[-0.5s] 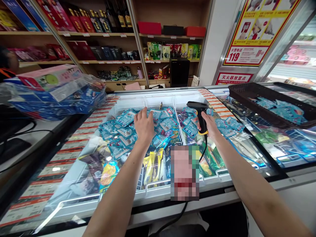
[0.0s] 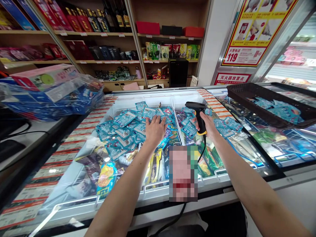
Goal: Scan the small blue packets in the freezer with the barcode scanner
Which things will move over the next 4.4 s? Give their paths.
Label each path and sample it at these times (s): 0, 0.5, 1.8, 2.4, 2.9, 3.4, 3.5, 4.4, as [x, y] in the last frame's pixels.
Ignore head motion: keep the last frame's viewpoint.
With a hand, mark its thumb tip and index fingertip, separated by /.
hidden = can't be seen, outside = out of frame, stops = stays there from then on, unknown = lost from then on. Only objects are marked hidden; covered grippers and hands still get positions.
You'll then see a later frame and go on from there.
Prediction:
black and yellow barcode scanner: [198, 113] [199, 112] [193, 114] [190, 116] [188, 117] [192, 115] [197, 112] [203, 111]
left hand: [167, 125]/[167, 118] [171, 122]/[173, 119] [170, 120]/[169, 120] [169, 120]/[169, 120] [168, 120]/[168, 120] [167, 119]/[168, 118] [162, 116]/[163, 115] [176, 121]/[175, 117]
right hand: [201, 112]/[196, 117] [202, 112]/[197, 117] [196, 116]/[191, 123] [193, 119]/[189, 122] [192, 120]/[188, 124] [196, 117]/[191, 122] [200, 114]/[195, 119] [205, 109]/[201, 114]

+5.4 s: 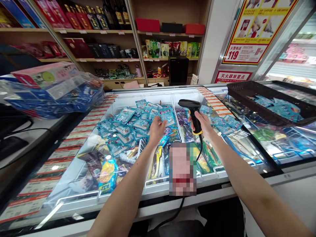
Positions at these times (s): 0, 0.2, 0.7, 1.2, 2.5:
black and yellow barcode scanner: [193, 111] [191, 113] [188, 117] [186, 118] [211, 109]
left hand: [167, 121]/[164, 120] [164, 119]/[161, 117] [164, 119]/[160, 115] [162, 118]/[159, 115] [169, 124]/[170, 122]
right hand: [196, 111]/[192, 117] [194, 113]/[189, 119] [191, 117]/[188, 124] [190, 119]/[188, 125] [210, 110]/[206, 113]

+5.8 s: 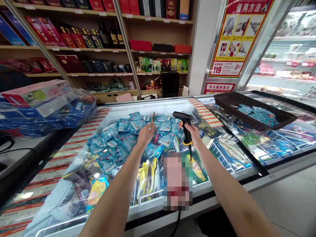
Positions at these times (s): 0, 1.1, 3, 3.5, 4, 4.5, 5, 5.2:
black and yellow barcode scanner: hidden [186, 122] [185, 123] [177, 129] [181, 125] [186, 124] stops
left hand: [154, 126]/[155, 124] [162, 124]/[157, 123] [144, 122]/[140, 120] [150, 125]/[148, 125] [144, 124]/[143, 121] [153, 129]/[153, 122] [164, 133]/[166, 127] [165, 134]/[168, 129]

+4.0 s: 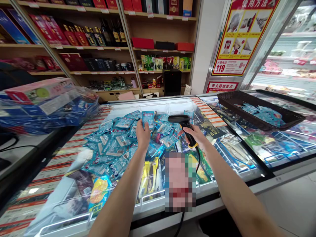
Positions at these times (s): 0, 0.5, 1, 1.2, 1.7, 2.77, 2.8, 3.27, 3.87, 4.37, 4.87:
black and yellow barcode scanner: [184, 124] [189, 123] [189, 123] [189, 123] [187, 124] [181, 128] [181, 128] [181, 129] [185, 126] [189, 124] [190, 123]
small blue packet: hidden hidden hidden hidden [154, 124] [153, 123] [153, 123] [152, 123] [146, 124] hidden hidden
left hand: [146, 123]/[145, 119] [155, 127]/[155, 121] [166, 132]/[169, 126] [167, 133]/[170, 128] [152, 122]/[148, 122] [151, 122]/[147, 121] [151, 122]/[147, 121] [151, 123]/[147, 122] [144, 124]/[142, 120] [149, 130]/[151, 125] [159, 126]/[158, 122]
right hand: [184, 128]/[183, 129] [188, 125]/[187, 128] [188, 124]/[187, 127] [188, 124]/[187, 127] [188, 126]/[186, 129] [182, 133]/[183, 136] [182, 133]/[183, 136] [182, 134]/[182, 137] [185, 129]/[185, 132] [189, 125]/[187, 129] [190, 123]/[188, 126]

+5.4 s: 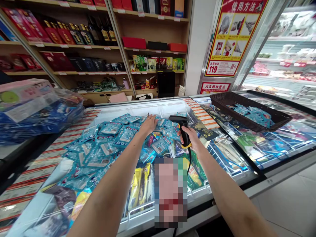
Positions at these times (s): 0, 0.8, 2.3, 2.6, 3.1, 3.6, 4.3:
black and yellow barcode scanner: [182, 126] [182, 126] [171, 134] [170, 134] [170, 134] [167, 136] [178, 131]
small blue packet: hidden [157, 120] [147, 129] [148, 130] [148, 130] [148, 131] [133, 130]
left hand: [158, 120]/[156, 115] [158, 122]/[154, 118] [146, 136]/[142, 130] [146, 136]/[143, 130] [146, 136]/[143, 131] [146, 137]/[143, 131] [132, 136]/[128, 127]
right hand: [183, 127]/[181, 130] [183, 127]/[181, 131] [172, 139]/[173, 142] [171, 139]/[172, 142] [171, 139]/[171, 141] [169, 142]/[168, 145] [177, 132]/[176, 134]

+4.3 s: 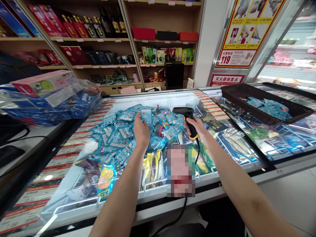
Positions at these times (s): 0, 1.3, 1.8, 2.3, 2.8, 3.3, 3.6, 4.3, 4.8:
black and yellow barcode scanner: [188, 118] [186, 119] [181, 122] [180, 122] [179, 123] [189, 117] [190, 117] stops
left hand: [146, 122]/[142, 113] [154, 119]/[148, 118] unknown
right hand: [187, 119]/[185, 121] [186, 122]/[185, 125] [182, 127]/[183, 130] [181, 128]/[183, 132] [181, 129]/[181, 132] [187, 119]/[188, 124] [188, 118]/[189, 124] [189, 116]/[190, 122] [189, 115]/[189, 121]

